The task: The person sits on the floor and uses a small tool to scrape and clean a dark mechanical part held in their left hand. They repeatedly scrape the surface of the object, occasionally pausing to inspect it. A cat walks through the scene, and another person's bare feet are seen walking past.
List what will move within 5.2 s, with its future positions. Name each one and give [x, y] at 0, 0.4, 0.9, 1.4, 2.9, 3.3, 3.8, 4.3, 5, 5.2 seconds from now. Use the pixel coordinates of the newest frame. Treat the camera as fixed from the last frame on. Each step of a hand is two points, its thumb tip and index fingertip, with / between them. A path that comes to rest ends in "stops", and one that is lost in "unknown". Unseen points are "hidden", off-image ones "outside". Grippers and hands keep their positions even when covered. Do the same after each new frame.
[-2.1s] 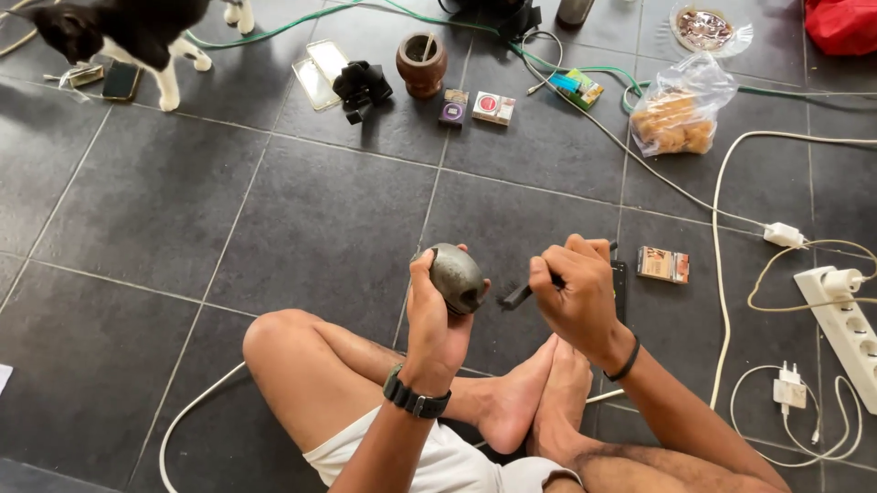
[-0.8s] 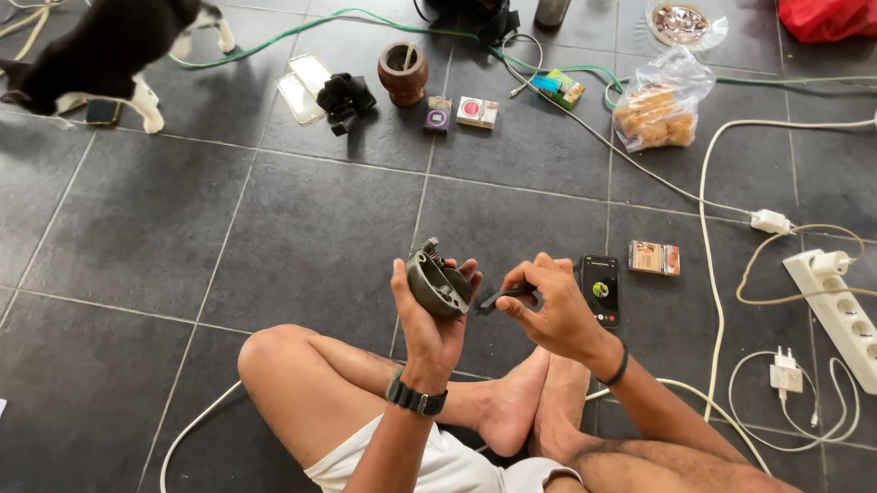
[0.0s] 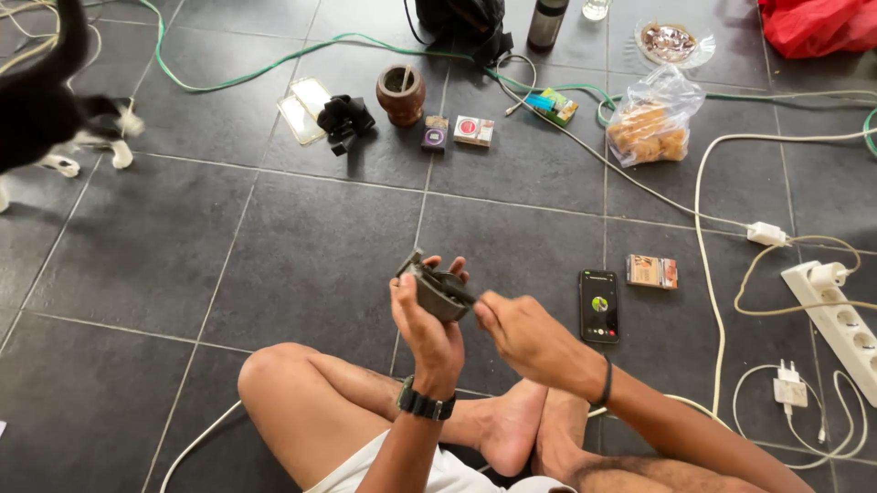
dark grey metal mechanical part: [437, 289] [436, 287] [459, 284] [455, 278] [441, 293] [444, 295] [441, 305] [442, 311] [440, 321] [441, 321]
small black cleaning brush: [469, 299] [467, 295] [497, 289] [497, 278] [504, 293] [502, 309] [511, 284] [507, 288] [501, 305] [503, 295]
left hand: [401, 275]/[416, 276] [405, 277]/[421, 271] [424, 270]/[446, 249] [442, 269]/[434, 251] [403, 254]/[440, 255] [408, 253]/[449, 257] [402, 265]/[439, 264] [404, 272]/[438, 272] [407, 288]/[437, 283] [408, 284]/[443, 284]
right hand: [473, 305]/[490, 329] [469, 301]/[489, 323] [478, 271]/[488, 306] [473, 276]/[478, 279] [459, 312]/[486, 304] [455, 332]/[481, 319] [472, 302]/[498, 293] [469, 310]/[495, 300] [461, 329]/[484, 317] [467, 316]/[492, 307]

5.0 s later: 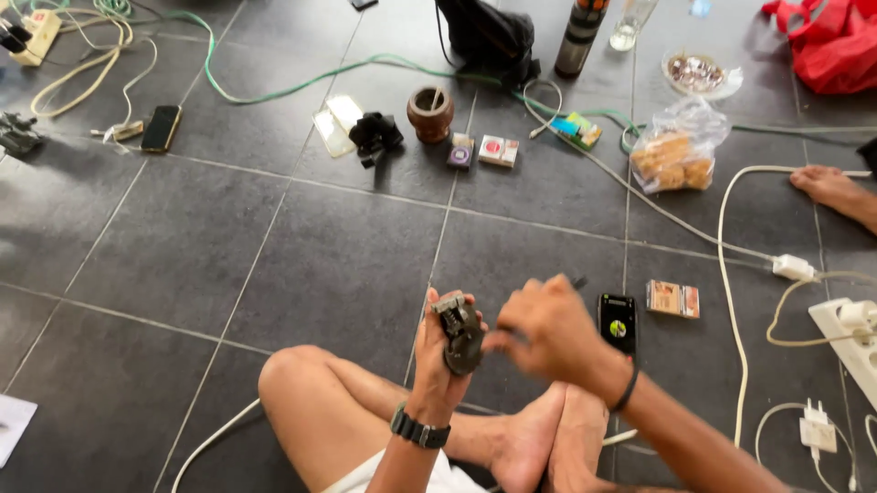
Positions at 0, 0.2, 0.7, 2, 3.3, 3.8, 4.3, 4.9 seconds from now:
small black cleaning brush: [521, 320] [523, 311] [517, 331] [527, 324] [522, 315] [515, 342] [513, 347] [511, 339]
left hand: [429, 298]/[457, 296] [430, 294]/[464, 297] [435, 295]/[467, 297] [432, 285]/[466, 293] [432, 289]/[465, 293] [436, 289]/[473, 297] [443, 284]/[478, 292] [433, 281]/[472, 288]
right hand: [480, 342]/[503, 331] [487, 330]/[512, 323] [481, 349]/[501, 338] [486, 341]/[514, 328] [490, 329]/[514, 323] [476, 361]/[507, 346] [475, 369]/[503, 353] [472, 360]/[499, 347]

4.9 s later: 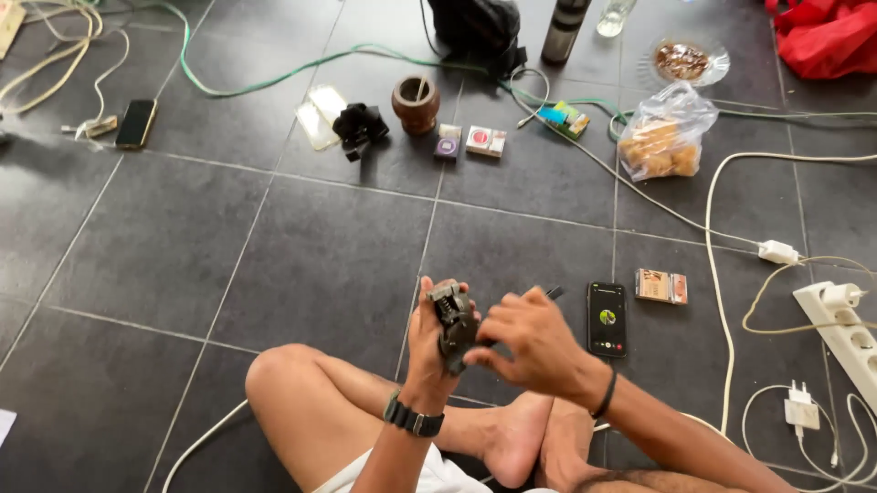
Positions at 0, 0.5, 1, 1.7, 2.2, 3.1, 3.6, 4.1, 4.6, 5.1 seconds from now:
small black cleaning brush: [500, 336] [510, 329] [513, 326] [505, 341] [509, 341] [514, 324] [517, 318] [525, 311] [521, 320] [504, 348]
left hand: [419, 279]/[459, 285] [424, 284]/[462, 292] [424, 289]/[460, 297] [426, 293]/[459, 299] [438, 298]/[473, 300] [435, 292]/[475, 297] [436, 292]/[473, 296] [438, 295]/[473, 300] [439, 295]/[468, 297] [445, 294]/[483, 302]
right hand: [461, 359]/[488, 344] [474, 342]/[502, 332] [479, 337]/[504, 330] [471, 364]/[498, 350] [482, 336]/[501, 356] [474, 327]/[505, 344] [484, 316]/[510, 334] [507, 297]/[529, 322] [494, 317]/[505, 342] [474, 341]/[501, 360]

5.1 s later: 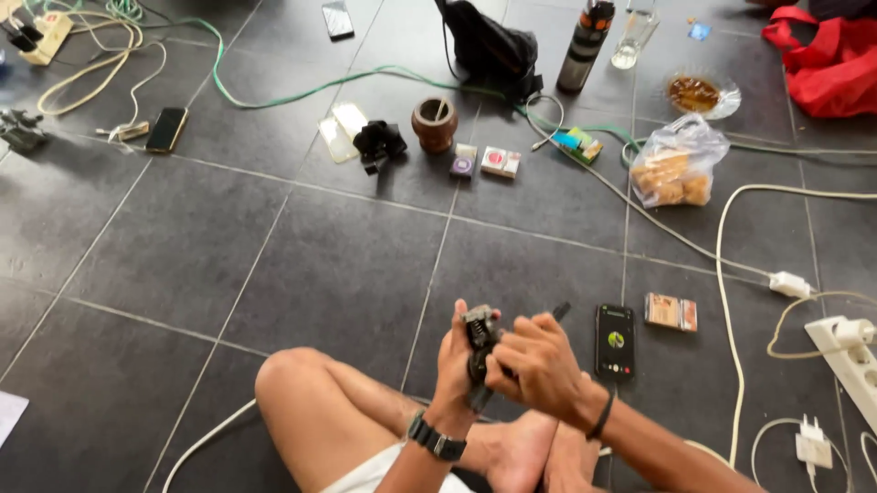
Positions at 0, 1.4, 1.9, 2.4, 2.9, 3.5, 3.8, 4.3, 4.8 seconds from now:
small black cleaning brush: [515, 362] [580, 300] [577, 336] [551, 306] [539, 313] [527, 347] [540, 338] [515, 360] [518, 342]
left hand: [458, 306]/[495, 315] [439, 301]/[473, 302] [457, 296]/[491, 300] [454, 290]/[491, 294] [452, 298]/[488, 305] [453, 304]/[488, 311] stops
right hand: [486, 353]/[511, 373] [560, 288]/[571, 311] [552, 325]/[574, 354] [516, 299]/[538, 327] [516, 300]/[538, 327] [502, 337]/[524, 361] [509, 325]/[528, 343] [482, 352]/[508, 371] [493, 332]/[517, 352]

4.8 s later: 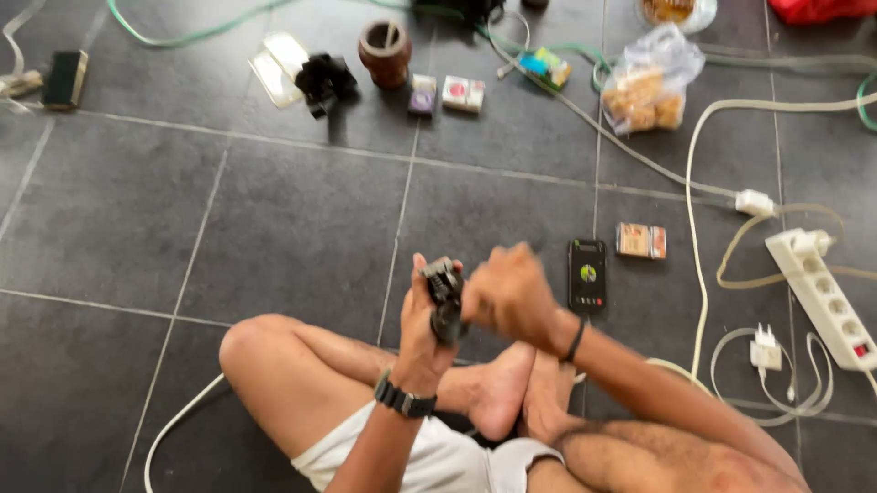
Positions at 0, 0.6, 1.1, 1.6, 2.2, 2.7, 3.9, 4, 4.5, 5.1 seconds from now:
dark grey metal mechanical part: [444, 299] [444, 308] [412, 316] [408, 318] [413, 321] [418, 316] [447, 301] [445, 304] [442, 295] [445, 295]
small black cleaning brush: [491, 294] [517, 277] [636, 276] [637, 281] [622, 287] [606, 276] [503, 266] [489, 312] [497, 280] [495, 279]
black smartphone: [586, 274] [586, 274] [586, 274] [586, 274] [586, 274] [591, 276] [618, 308] stops
left hand: [419, 261]/[455, 262] [413, 268]/[446, 267] [380, 284]/[409, 279] [376, 287]/[402, 279] [380, 289]/[407, 282] [386, 285]/[411, 279] [412, 256]/[459, 267] [413, 258]/[460, 273] [409, 251]/[455, 260] [408, 252]/[458, 259]
right hand: [465, 286]/[490, 304] [496, 262]/[518, 283] [599, 287]/[632, 291] [612, 296]/[632, 294] [595, 310]/[617, 301] [566, 287]/[614, 272] [481, 257]/[508, 277] [463, 304]/[487, 322] [457, 278]/[480, 295] [465, 278]/[492, 295]

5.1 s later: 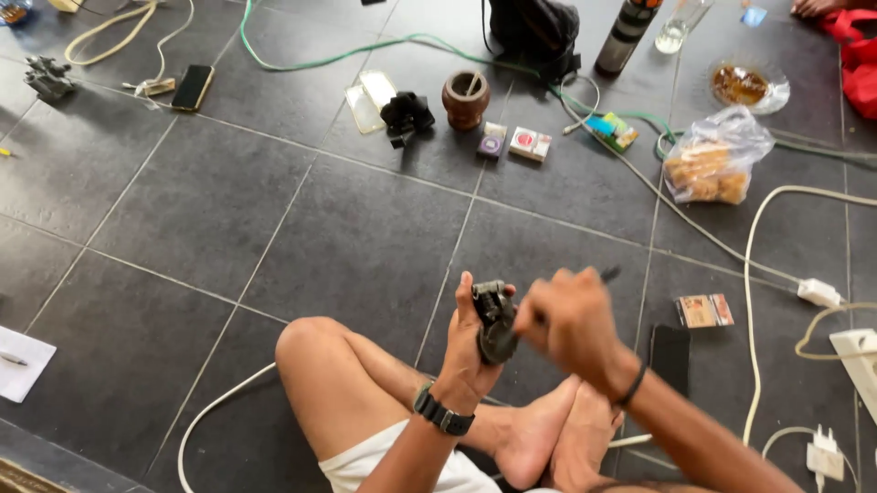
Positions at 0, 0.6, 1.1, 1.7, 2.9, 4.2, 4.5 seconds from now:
dark grey metal mechanical part: [495, 322] [488, 321] [505, 329] [499, 331] [507, 333] [468, 339] [461, 337]
small black cleaning brush: [548, 314] [545, 290] [562, 304] [543, 322] [550, 332] [682, 357] [696, 376]
left hand: [467, 276]/[512, 290] [456, 275]/[494, 286] [474, 281]/[521, 296] [473, 285]/[516, 301] [485, 285]/[528, 304] [436, 295]/[469, 307] [429, 294]/[465, 304]
right hand: [519, 308]/[543, 329] [526, 274]/[550, 301] [547, 289]/[564, 314] [519, 313]/[540, 331] [520, 322]/[542, 340] [647, 363]/[697, 358] [665, 394]/[699, 375]

